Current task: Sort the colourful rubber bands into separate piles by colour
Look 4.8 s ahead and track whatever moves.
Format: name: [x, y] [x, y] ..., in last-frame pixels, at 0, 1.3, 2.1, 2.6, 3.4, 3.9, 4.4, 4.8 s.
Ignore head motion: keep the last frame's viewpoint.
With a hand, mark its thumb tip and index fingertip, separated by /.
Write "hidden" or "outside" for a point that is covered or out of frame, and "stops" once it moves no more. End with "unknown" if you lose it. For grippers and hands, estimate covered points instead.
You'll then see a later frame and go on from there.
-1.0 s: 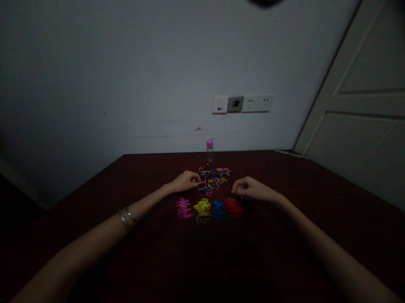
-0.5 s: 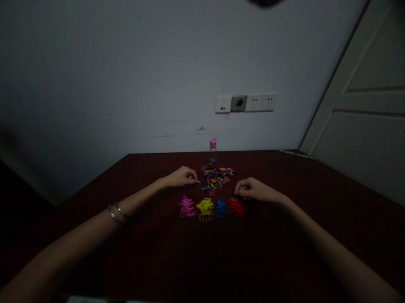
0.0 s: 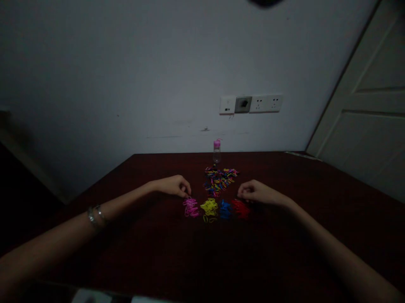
left hand: [187, 196]/[190, 196] [188, 163]/[190, 167] [188, 163]/[190, 167] [189, 164]/[191, 168] [191, 164]/[191, 168] [199, 178]/[199, 179] [203, 184]/[205, 184] [202, 182]/[204, 184]
right hand: [240, 197]/[240, 200] [234, 193]/[228, 190] [229, 190]/[225, 188] [200, 200]/[192, 195] [241, 176]/[239, 175] [251, 175]/[249, 175] stops

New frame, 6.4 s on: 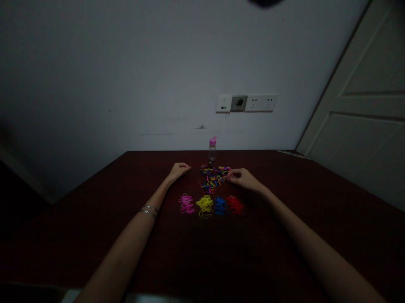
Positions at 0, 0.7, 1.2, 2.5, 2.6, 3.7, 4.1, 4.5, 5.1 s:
pink rubber band: hidden hidden hidden hidden hidden hidden [199, 182] [198, 182] [185, 194]
left hand: [192, 168]/[190, 170] [192, 169]/[190, 171] [192, 168]/[190, 171] [193, 170]/[191, 172] [193, 170]/[191, 173] [197, 183]/[202, 182] [197, 183]/[198, 183] [195, 182]/[197, 183] [182, 195]/[184, 197]
right hand: [229, 180]/[228, 180] [220, 190]/[214, 191] [219, 189]/[214, 188] [196, 198]/[188, 197] [196, 199]/[188, 198] [248, 172]/[246, 172] stops

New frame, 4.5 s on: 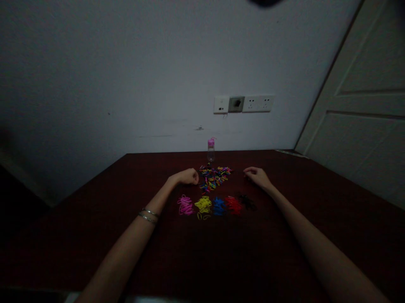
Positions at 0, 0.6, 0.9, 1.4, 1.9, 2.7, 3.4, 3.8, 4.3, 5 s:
pink rubber band: [197, 183] [184, 196] [183, 196] hidden hidden hidden hidden hidden hidden hidden
yellow rubber band: hidden hidden hidden hidden hidden hidden hidden [218, 179] [218, 179] [207, 200]
left hand: [195, 183]/[196, 185] [181, 197]/[183, 198] [182, 198]/[183, 197] [184, 168]/[183, 172] [178, 164]/[179, 167] [178, 164]/[179, 167] [179, 164]/[180, 167] [179, 164]/[180, 167] [179, 164]/[180, 168] [182, 166]/[183, 169]
right hand: [247, 174]/[244, 173] [246, 174]/[243, 173] [246, 174]/[243, 173] [246, 174]/[242, 174] [244, 176]/[241, 176] [221, 186]/[219, 185] [219, 186]/[218, 187] [219, 181]/[220, 183] [219, 180]/[219, 183] [210, 201]/[208, 201]

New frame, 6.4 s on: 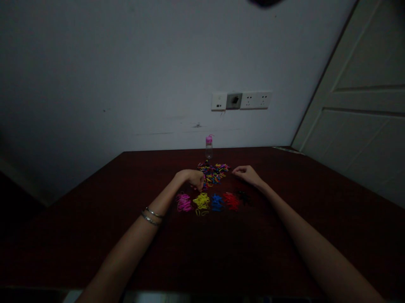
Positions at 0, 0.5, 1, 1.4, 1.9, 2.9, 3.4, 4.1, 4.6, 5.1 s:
red rubber band: hidden [214, 184] [228, 194] hidden hidden hidden hidden hidden hidden hidden
left hand: [200, 192]/[199, 192] [210, 183]/[213, 185] [224, 193]/[227, 195] [197, 162]/[195, 166] [183, 160]/[183, 165] [184, 162]/[183, 166] [184, 162]/[183, 166] [185, 162]/[184, 167] [185, 163]/[184, 167] [189, 168]/[188, 170]
right hand: [233, 173]/[233, 175] [234, 173]/[233, 175] [233, 174]/[232, 175] [233, 175]/[231, 176] [219, 178]/[217, 178] [209, 188]/[208, 187] [211, 185]/[209, 186] [247, 188]/[245, 190] [241, 176]/[238, 172] [241, 175]/[238, 171]

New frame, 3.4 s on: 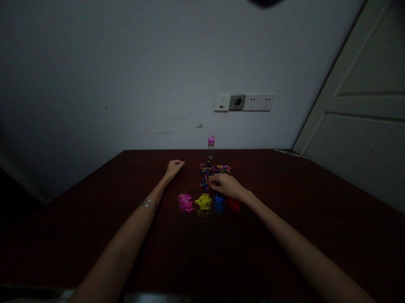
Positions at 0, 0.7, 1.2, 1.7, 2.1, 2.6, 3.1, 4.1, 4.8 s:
left hand: [185, 162]/[184, 167] [186, 163]/[185, 167] [186, 163]/[185, 167] [190, 168]/[189, 170] [200, 185]/[203, 186] [202, 191]/[204, 190] [202, 188]/[202, 191] [238, 185]/[238, 187] [179, 156]/[181, 162]
right hand: [213, 186]/[211, 187] [249, 190]/[246, 192] [242, 178]/[239, 174] stops

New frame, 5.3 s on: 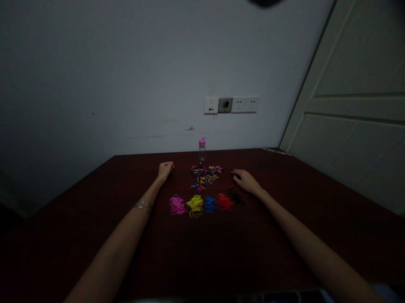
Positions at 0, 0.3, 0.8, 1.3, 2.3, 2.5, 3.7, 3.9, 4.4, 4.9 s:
blue rubber band: hidden hidden hidden hidden hidden hidden hidden hidden [195, 181] [212, 194]
left hand: [172, 163]/[173, 168] [173, 165]/[174, 169] [175, 165]/[176, 170] [175, 165]/[176, 170] [178, 165]/[178, 170] [181, 170]/[181, 172] [193, 181]/[192, 182] [193, 181]/[192, 182] [196, 181]/[195, 182] [211, 194]/[209, 194]
right hand: [234, 177]/[230, 173] [234, 176]/[230, 173] [219, 182]/[218, 182] [215, 185]/[215, 185] [222, 184]/[220, 184] [232, 177]/[230, 177] [234, 179]/[230, 179] stops

